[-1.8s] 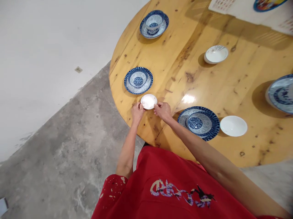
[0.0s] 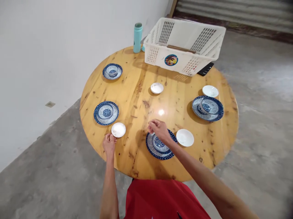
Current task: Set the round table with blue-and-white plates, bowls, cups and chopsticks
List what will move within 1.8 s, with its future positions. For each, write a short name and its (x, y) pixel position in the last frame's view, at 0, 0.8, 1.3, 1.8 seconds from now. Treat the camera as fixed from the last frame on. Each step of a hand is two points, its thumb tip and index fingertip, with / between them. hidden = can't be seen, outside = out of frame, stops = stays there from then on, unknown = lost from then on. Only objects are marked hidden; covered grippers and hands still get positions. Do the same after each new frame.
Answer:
small white dish: (157, 88) (157, 90) (156, 115) (137, 132)
left hand: (112, 135)/(112, 135) (130, 126)/(132, 125) (146, 120)/(147, 121) (104, 164)/(109, 163)
right hand: (149, 124)/(149, 127) (160, 95)/(158, 95) (162, 116)/(162, 117) (146, 132)/(146, 131)

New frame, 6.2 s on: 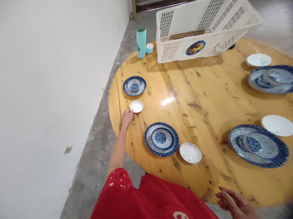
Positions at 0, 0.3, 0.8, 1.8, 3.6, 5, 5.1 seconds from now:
small white dish: (136, 106) (137, 103) (136, 102) (139, 100) stops
shallow white dish: (259, 60) (259, 60) (259, 60) (259, 60) (259, 60) (263, 56) (261, 56)
left hand: (132, 110)/(133, 114) (133, 108)/(135, 109) (132, 106)/(134, 106) (123, 134)/(124, 133) outside (274, 58)/(252, 53) (270, 59)/(250, 54)
right hand: (221, 190)/(218, 190) (223, 194)/(219, 195) (222, 196)/(219, 195) (222, 199)/(213, 196) outside outside outside

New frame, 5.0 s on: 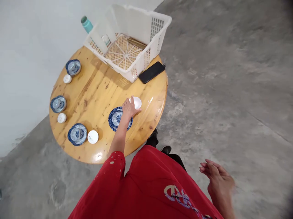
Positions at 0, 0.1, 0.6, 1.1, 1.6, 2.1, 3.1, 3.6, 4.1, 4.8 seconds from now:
shallow white dish: (136, 103) (137, 103) (139, 107) (139, 110) stops
bundle of wooden chopsticks: (137, 43) (137, 43) (137, 43) (137, 43) (137, 43) (137, 43) (139, 50) (140, 49) (111, 27) (101, 78)
left hand: (140, 109)/(132, 96) (140, 109)/(133, 96) (143, 112)/(134, 101) (124, 122)/(121, 120) (124, 103)/(122, 101) (129, 100)/(127, 96) (126, 95)/(127, 92) (130, 100)/(130, 97) (132, 104)/(133, 100) (134, 131)/(134, 128)
right hand: (206, 161)/(206, 162) (201, 154)/(202, 155) (198, 117)/(198, 119) (196, 90)/(195, 93) (180, 51)/(179, 57) (139, 42)/(142, 42) (140, 55)/(142, 48) (141, 55)/(141, 51) (107, 39)/(109, 38) unknown

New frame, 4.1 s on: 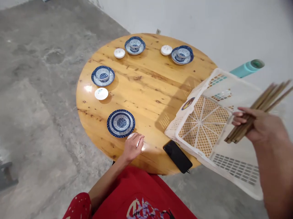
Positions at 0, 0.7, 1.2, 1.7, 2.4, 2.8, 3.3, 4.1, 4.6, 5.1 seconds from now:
bundle of wooden chopsticks: (257, 113) (173, 93) (149, 88) stops
pair of wooden chopsticks: hidden hidden hidden hidden hidden (153, 93) (153, 109) (157, 122) (164, 127) (162, 125)
left hand: (142, 138)/(146, 138) (112, 139)/(116, 138) (111, 138)/(114, 137) (108, 138)/(111, 137) (106, 140)/(110, 139) (108, 139)/(112, 138) (122, 134)/(127, 135) (157, 127)/(159, 128) (162, 131)/(160, 135) (160, 130)/(160, 132)

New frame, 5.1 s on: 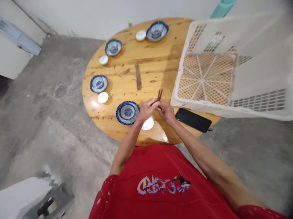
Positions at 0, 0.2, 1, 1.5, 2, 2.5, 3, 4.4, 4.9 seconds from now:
pair of wooden chopsticks: (159, 97) (165, 98) (147, 124) stops
left hand: (159, 103)/(161, 105) (151, 106)/(153, 104) (144, 141)/(145, 146) (143, 138)/(144, 143) (144, 138)/(143, 141) (144, 137)/(144, 139) (145, 136)/(145, 138) (113, 144)/(116, 143) (83, 148)/(87, 147)

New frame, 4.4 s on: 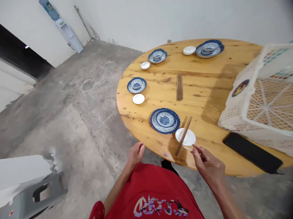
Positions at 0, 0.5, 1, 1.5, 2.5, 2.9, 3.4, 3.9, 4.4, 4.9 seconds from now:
pair of wooden chopsticks: hidden hidden hidden hidden (174, 87) (169, 90) (159, 82) (156, 85) (158, 84) (142, 92)
left hand: (143, 146)/(144, 146) (107, 141)/(110, 141) (103, 126)/(105, 127) (107, 103)/(108, 106) (117, 82)/(118, 86) (122, 76)/(124, 79) (150, 73)/(153, 75) (154, 77)/(157, 81) (153, 77)/(155, 82) (149, 84)/(146, 87)
right hand: (193, 150)/(191, 146) (141, 136)/(142, 134) (170, 100)/(171, 100) (179, 93)/(180, 94) (168, 95)/(174, 95) (162, 96)/(164, 98) (152, 89)/(151, 91) (153, 94)/(152, 94) (154, 91)/(153, 92) (132, 93)/(131, 98)

